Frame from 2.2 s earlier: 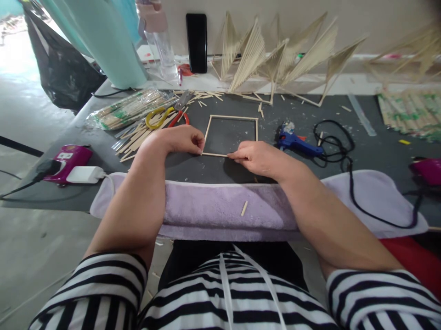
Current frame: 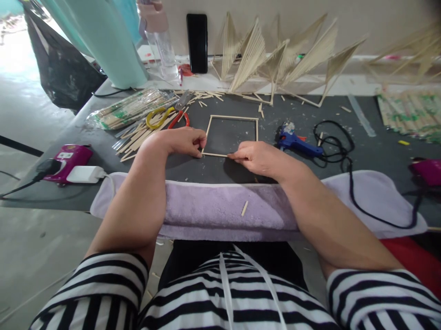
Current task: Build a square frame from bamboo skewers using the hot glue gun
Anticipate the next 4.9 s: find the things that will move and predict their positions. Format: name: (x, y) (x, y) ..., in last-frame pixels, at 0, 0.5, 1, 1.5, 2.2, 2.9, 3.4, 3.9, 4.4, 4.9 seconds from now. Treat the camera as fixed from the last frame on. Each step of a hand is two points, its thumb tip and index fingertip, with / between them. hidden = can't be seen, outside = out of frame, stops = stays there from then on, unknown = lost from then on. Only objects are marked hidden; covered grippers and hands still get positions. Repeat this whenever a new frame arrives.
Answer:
left hand: (199, 156)/(200, 150) (207, 136)/(202, 137) (210, 151)/(203, 146) (211, 143)/(205, 142) (211, 146)/(213, 146) (220, 155)/(219, 156) (223, 153)/(222, 148) (222, 134)/(229, 117) (218, 143)/(215, 143) (225, 155)/(231, 141)

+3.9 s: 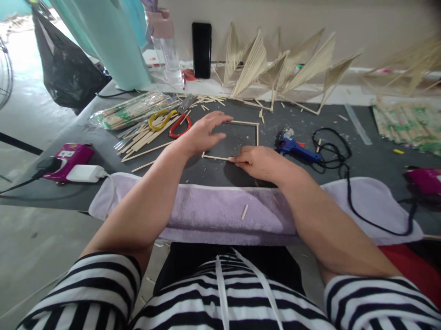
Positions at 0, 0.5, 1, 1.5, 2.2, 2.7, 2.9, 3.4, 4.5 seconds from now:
blue hot glue gun: (297, 149) (297, 149) (297, 149) (297, 149) (289, 145) (313, 128) (298, 111) (270, 117) (249, 133)
left hand: (224, 138)/(231, 122) (220, 146)/(217, 146) (225, 158)/(232, 144) (227, 157)/(232, 139) (227, 158)/(233, 137) (227, 160)/(233, 139) stops
right hand: (236, 162)/(228, 163) (236, 162)/(228, 162) (237, 163)/(227, 164) (245, 154)/(235, 155) (297, 155)/(294, 136) (293, 141)/(294, 132) (284, 132)/(279, 126) (264, 126)/(261, 129) (248, 137)/(243, 139)

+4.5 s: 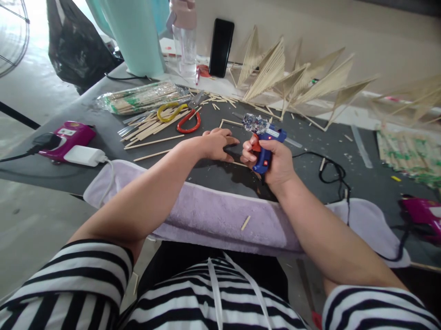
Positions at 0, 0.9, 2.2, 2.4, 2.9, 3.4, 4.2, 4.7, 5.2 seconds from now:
blue hot glue gun: (265, 139) (257, 141) (264, 138) (266, 139) (230, 173) (228, 177) stops
right hand: (260, 143)/(254, 144) (253, 146)/(250, 147) (258, 146)/(250, 144) (262, 155)/(254, 155) (235, 182)/(234, 181) (230, 179)/(233, 179) (232, 178)/(234, 177) stops

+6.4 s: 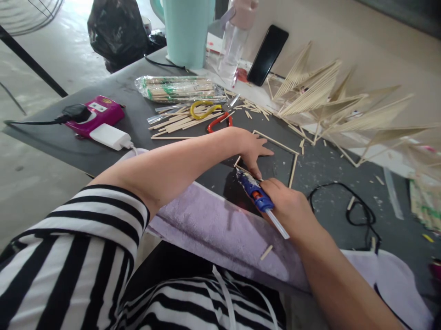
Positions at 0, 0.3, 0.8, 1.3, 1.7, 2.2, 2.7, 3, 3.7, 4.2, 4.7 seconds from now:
blue hot glue gun: (254, 192) (258, 194) (399, 160) (344, 168) (321, 171) (309, 179) (313, 188) (320, 191) (339, 201) (358, 211) hidden
left hand: (265, 178)/(274, 156) (264, 178)/(275, 155) (259, 178)/(274, 152) (256, 175)/(271, 151) (259, 176)/(271, 150) (272, 141)/(271, 128) (252, 121)/(255, 118) (244, 120)/(242, 122) (280, 123)/(268, 126) (297, 144)/(293, 142) (250, 142)/(244, 143)
right hand: (258, 195)/(257, 193) (258, 197)/(257, 194) (379, 159)/(363, 168) unknown

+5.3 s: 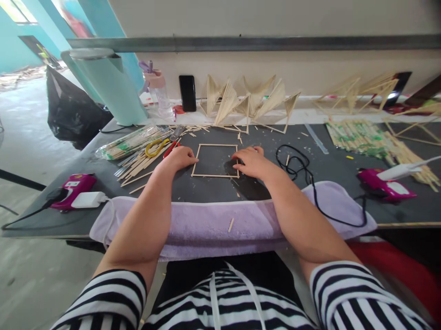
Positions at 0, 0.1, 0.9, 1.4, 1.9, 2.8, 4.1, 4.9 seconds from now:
left hand: (197, 161)/(193, 162) (197, 161)/(192, 163) (198, 162)/(193, 164) (192, 162)/(188, 162) (193, 161)/(188, 165) (193, 176)/(183, 174) stops

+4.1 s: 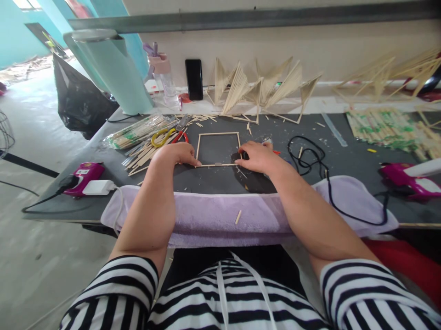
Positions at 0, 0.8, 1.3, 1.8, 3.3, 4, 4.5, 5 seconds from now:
right hand: (236, 160)/(239, 155) (236, 160)/(238, 155) (236, 160)/(239, 155) (236, 160)/(238, 155) (236, 161)/(238, 155) (236, 160)/(238, 155) (240, 151)/(239, 149) (238, 159)/(238, 153)

